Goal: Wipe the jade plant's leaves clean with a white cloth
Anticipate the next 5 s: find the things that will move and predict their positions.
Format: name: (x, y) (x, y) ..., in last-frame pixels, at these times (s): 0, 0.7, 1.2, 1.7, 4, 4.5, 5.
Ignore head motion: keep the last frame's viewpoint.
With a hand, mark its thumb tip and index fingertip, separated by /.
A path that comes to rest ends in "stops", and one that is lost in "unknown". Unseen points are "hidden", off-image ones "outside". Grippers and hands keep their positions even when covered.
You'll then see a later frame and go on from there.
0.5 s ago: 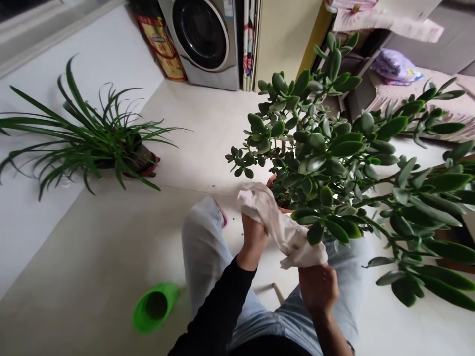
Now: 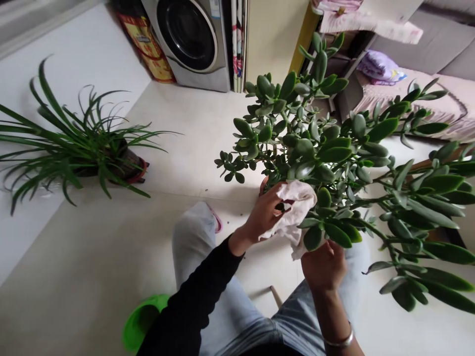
white cloth: (295, 210) (307, 209) (308, 211) (312, 217) (329, 226) (327, 226) (331, 232)
left hand: (302, 212)/(296, 200) (313, 209)/(317, 201) (323, 214)/(326, 205) (328, 220)/(321, 211) (334, 218)/(340, 230) (328, 210)/(326, 219) (337, 210)/(337, 216)
right hand: (330, 236)/(319, 227) (335, 230)/(324, 228) (305, 236)/(307, 240) (313, 234)/(315, 244) (322, 219)/(316, 217) (324, 217)/(318, 216) (343, 227)/(328, 223)

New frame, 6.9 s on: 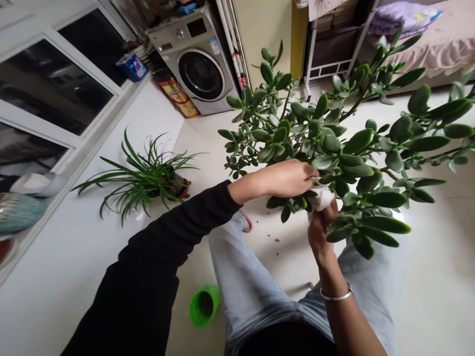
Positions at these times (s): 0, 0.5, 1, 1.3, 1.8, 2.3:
white cloth: (321, 199) (323, 198) (320, 193) (319, 194) (314, 200) (301, 187)
left hand: (310, 178)/(310, 192) (312, 179)/(311, 192) (310, 184)/(318, 188) (313, 183)/(316, 185) (312, 177)/(316, 182) (285, 169)/(296, 169)

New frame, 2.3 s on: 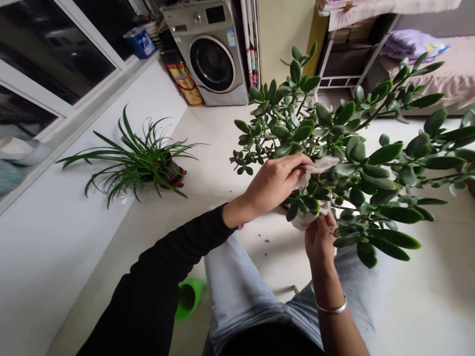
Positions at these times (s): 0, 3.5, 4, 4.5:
white cloth: (312, 190) (297, 212) (311, 221) (286, 243)
left hand: (302, 170)/(314, 171) (279, 210)/(279, 210) (291, 223)/(291, 223) (272, 235)/(295, 234)

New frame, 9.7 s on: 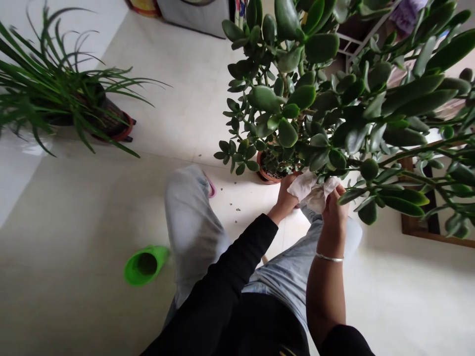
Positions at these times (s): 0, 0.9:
left hand: (313, 181)/(308, 187) (324, 181)/(321, 183)
right hand: (328, 185)/(325, 188) (323, 178)/(322, 180)

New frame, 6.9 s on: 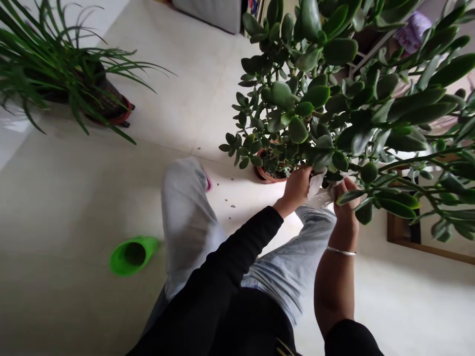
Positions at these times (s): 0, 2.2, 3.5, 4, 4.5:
white cloth: (321, 191) (317, 186) (312, 188) (312, 192) (307, 196)
left hand: (319, 177)/(319, 178) (324, 170)/(319, 173) (306, 177)/(308, 172) (304, 186)/(306, 182) (287, 186)/(290, 179)

